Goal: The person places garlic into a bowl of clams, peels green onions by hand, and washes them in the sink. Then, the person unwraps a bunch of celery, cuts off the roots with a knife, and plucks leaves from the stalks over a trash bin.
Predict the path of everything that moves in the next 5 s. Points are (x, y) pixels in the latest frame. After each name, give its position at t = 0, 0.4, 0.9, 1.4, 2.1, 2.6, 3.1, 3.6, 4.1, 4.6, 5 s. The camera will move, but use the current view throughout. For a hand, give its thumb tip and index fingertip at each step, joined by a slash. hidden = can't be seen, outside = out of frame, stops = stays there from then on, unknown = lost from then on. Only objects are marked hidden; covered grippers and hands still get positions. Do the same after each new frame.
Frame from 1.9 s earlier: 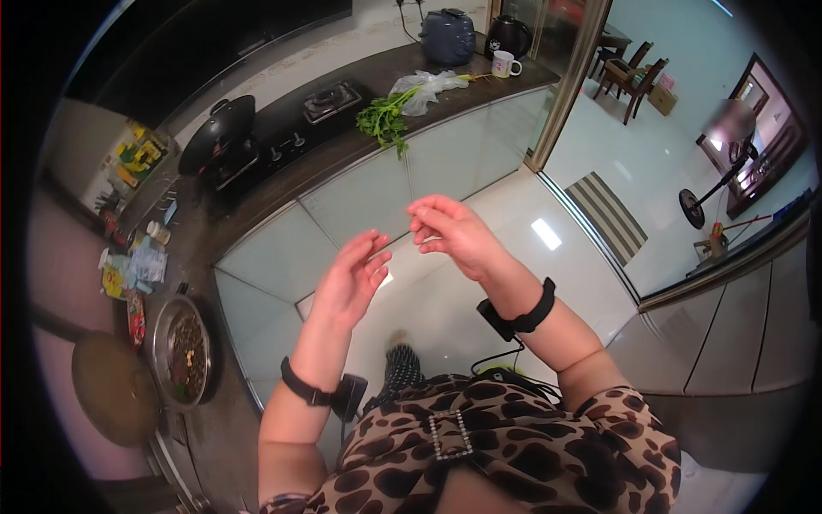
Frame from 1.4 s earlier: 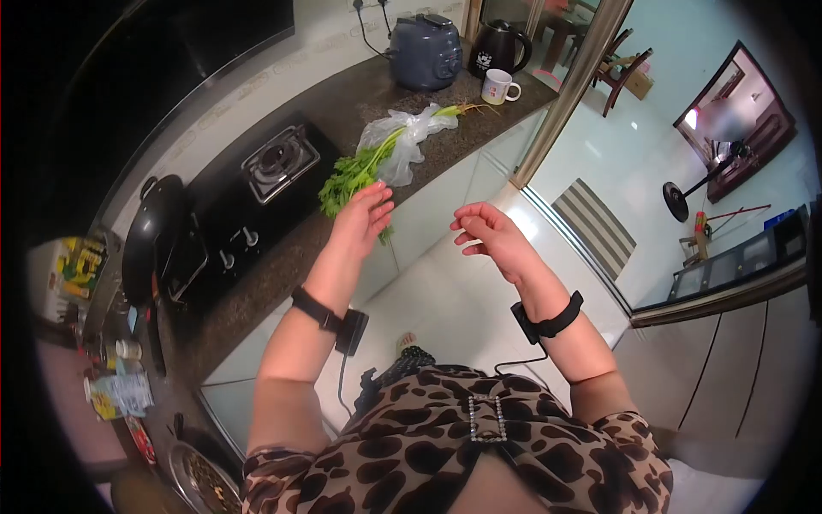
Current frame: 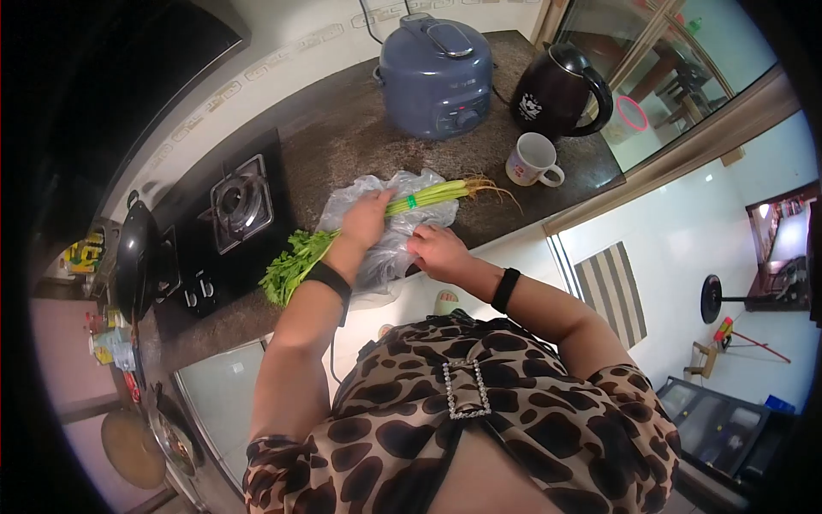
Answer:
bunch of celery: (366, 217) (331, 226) (220, 366) (218, 485) outside outside outside outside outside outside outside
clear plastic bag: (389, 238) (393, 240) (354, 206) (214, 294) outside outside outside outside outside outside outside
green tape band with white label: (411, 202) (369, 195) (186, 349) (201, 494) outside outside outside outside outside outside outside
left hand: (381, 218)/(391, 189) (341, 228)/(346, 202) (216, 376)/(199, 354) (213, 493)/(202, 479) outside outside outside outside outside outside outside
right hand: (419, 260)/(416, 253) (429, 237)/(427, 228) (390, 224)/(388, 184) (237, 309)/(227, 292) outside outside outside outside outside outside outside

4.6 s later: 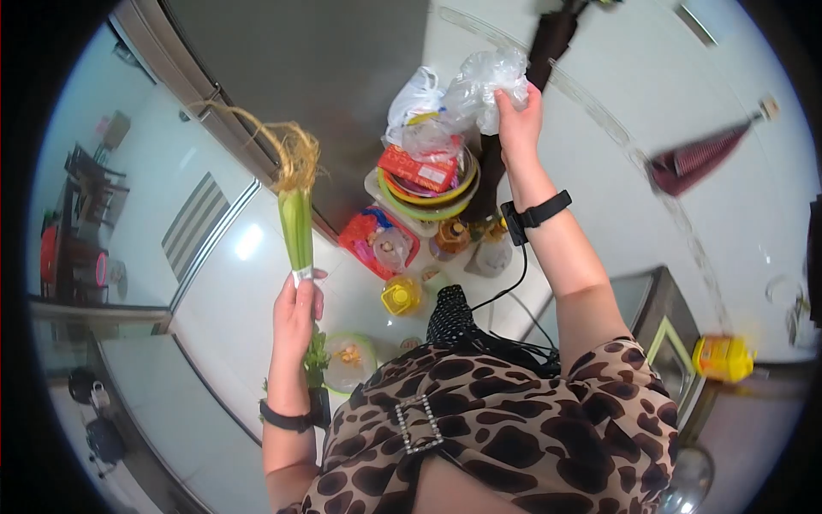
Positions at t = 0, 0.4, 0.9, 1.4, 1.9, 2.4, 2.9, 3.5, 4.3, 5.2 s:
bunch of celery: (303, 285) (328, 225) (289, 268) (319, 471) outside outside outside outside outside outside
clear plastic bag: (488, 90) (442, 64) hidden hidden hidden hidden hidden hidden hidden hidden
green tape band with white label: (302, 275) (325, 220) (277, 257) (295, 465) outside outside outside outside outside outside
left hand: (303, 278)/(321, 277) (329, 213)/(341, 221) (298, 260)/(273, 260) (325, 457)/(284, 475) outside outside outside (649, 489)/(649, 488) outside outside
right hand: (497, 93)/(517, 85) (450, 76)/(452, 53) (408, 59)/(405, 50) (304, 464)/(291, 455) outside outside outside outside outside outside

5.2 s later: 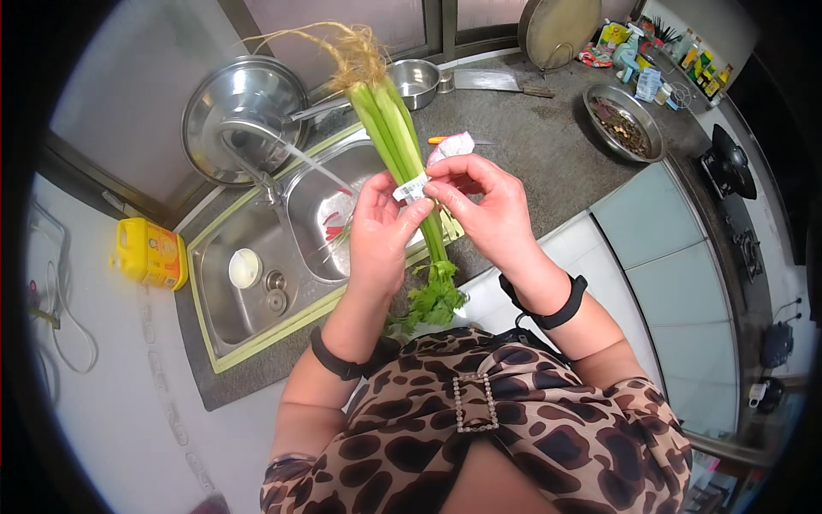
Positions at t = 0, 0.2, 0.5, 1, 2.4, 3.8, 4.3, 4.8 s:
bunch of celery: (423, 209) (410, 211) (404, 217) (398, 228) (433, 201) (383, 169) (362, 188) (372, 188)
orange-handled knife: (446, 139) (446, 139) (446, 139) hidden (453, 141) (446, 211) (435, 223) (444, 222)
green tape band with white label: (412, 189) (399, 191) (393, 194) (388, 209) (424, 189) (365, 143) (342, 157) (352, 159)
left hand: (425, 202)/(408, 171) (416, 204)/(389, 174) (407, 209)/(386, 173) (400, 222)/(402, 183) (434, 196)/(430, 184) (347, 146)/(369, 116) (320, 164)/(346, 125) (325, 163)/(351, 122)
right hand: (434, 189)/(435, 173) (419, 187)/(424, 176) (410, 193)/(420, 183) (409, 214)/(416, 204) (441, 144)/(435, 138) (494, 216)/(457, 210) (486, 238)/(447, 245) (487, 242)/(456, 241)

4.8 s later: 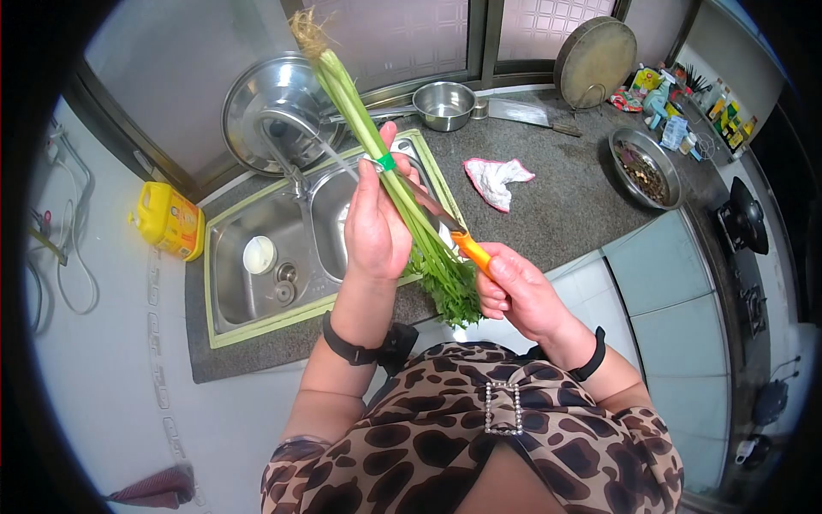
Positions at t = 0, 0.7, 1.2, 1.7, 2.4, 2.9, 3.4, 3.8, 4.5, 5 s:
bunch of celery: (398, 193) (396, 199) (399, 194) (386, 195) (381, 198) (391, 197) (393, 192) (388, 187) (439, 201) (401, 209)
orange-handled knife: (459, 235) (450, 238) (439, 223) (422, 214) (434, 206) (460, 181) (452, 184) (429, 194) (508, 218) (533, 184)
green tape band with white label: (384, 163) (381, 170) (378, 163) (360, 164) (359, 161) (375, 157) (375, 152) (364, 148) (443, 176) (382, 184)
left hand: (360, 162)/(388, 130) (360, 171)/(389, 141) (363, 172)/(391, 141) (349, 174)/(377, 145) (342, 172)/(369, 141) (359, 165)/(385, 136) (358, 160)/(386, 132) (353, 155)/(378, 127) (429, 180)/(446, 163) (382, 185)/(414, 162)
right hand: (495, 258)/(467, 254) (483, 263)/(461, 252) (479, 248)/(455, 238) (458, 240)/(442, 227) (475, 225)/(457, 213) (510, 191)/(487, 189) (506, 195)/(480, 185) (460, 228)/(455, 204) (520, 233)/(513, 216) (531, 190)/(529, 182)

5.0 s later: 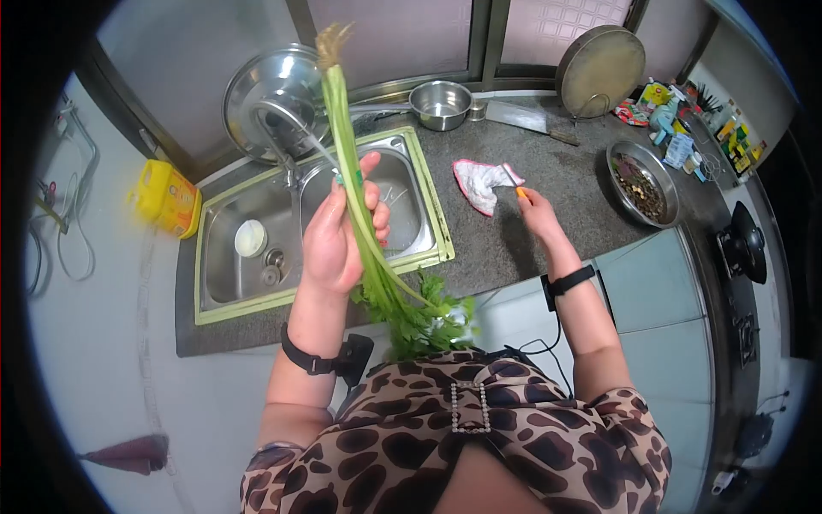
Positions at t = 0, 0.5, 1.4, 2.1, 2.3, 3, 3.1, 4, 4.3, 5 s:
bunch of celery: (357, 206) (336, 239) (323, 289) (284, 434) (332, 491) outside outside outside outside (591, 499)
orange-handled knife: (519, 190) (528, 167) (510, 158) stops
green tape band with white label: (340, 180) (324, 230) (327, 265) (267, 403) (305, 478) outside outside outside outside (524, 479)
left hand: (339, 181)/(375, 160) (352, 242)/(347, 211) (332, 294)/(322, 254) (289, 419)/(258, 414) (330, 476)/(297, 485) outside outside outside outside (583, 496)/(582, 498)
right hand: (515, 195)/(516, 188) (528, 175)/(533, 163) (333, 257)/(330, 254) (283, 390)/(278, 395) (328, 478)/(316, 479) outside outside outside outside (529, 480)/(529, 476)

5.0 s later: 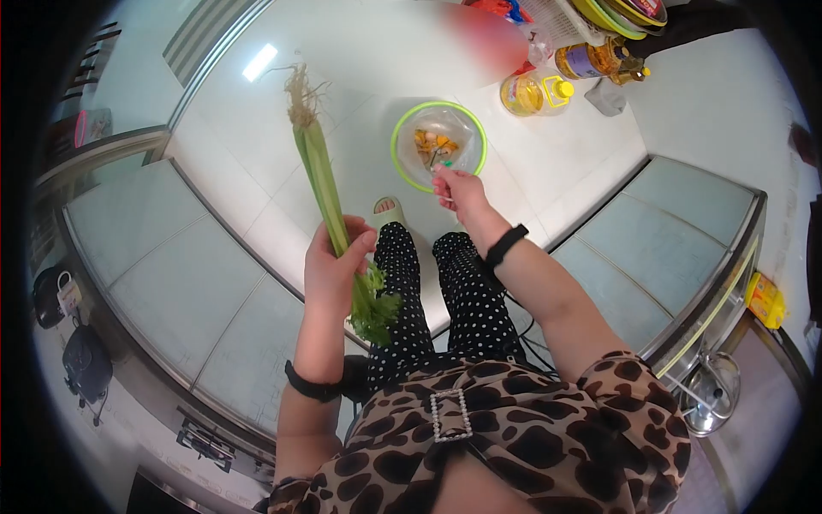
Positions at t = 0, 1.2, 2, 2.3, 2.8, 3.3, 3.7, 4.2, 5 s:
bunch of celery: (337, 231) (701, 390) (714, 388) (714, 353) (751, 338) (746, 349) (743, 344) (721, 375) (642, 397)
left hand: (372, 236)/(361, 221) (727, 353)/(702, 360) (709, 394)/(709, 388) (712, 358)/(713, 352) (748, 342)/(746, 339) (745, 352)/(742, 349) (742, 348)/(738, 345) (722, 376)/(718, 375) (638, 404)/(636, 398)
right hand: (437, 168)/(436, 172) (760, 379)/(755, 365) (710, 427)/(713, 427) (686, 390)/(682, 389) (719, 367)/(721, 361) (716, 361)/(718, 357) (737, 390)/(738, 391) (701, 403)/(698, 405) (578, 446)/(576, 448)

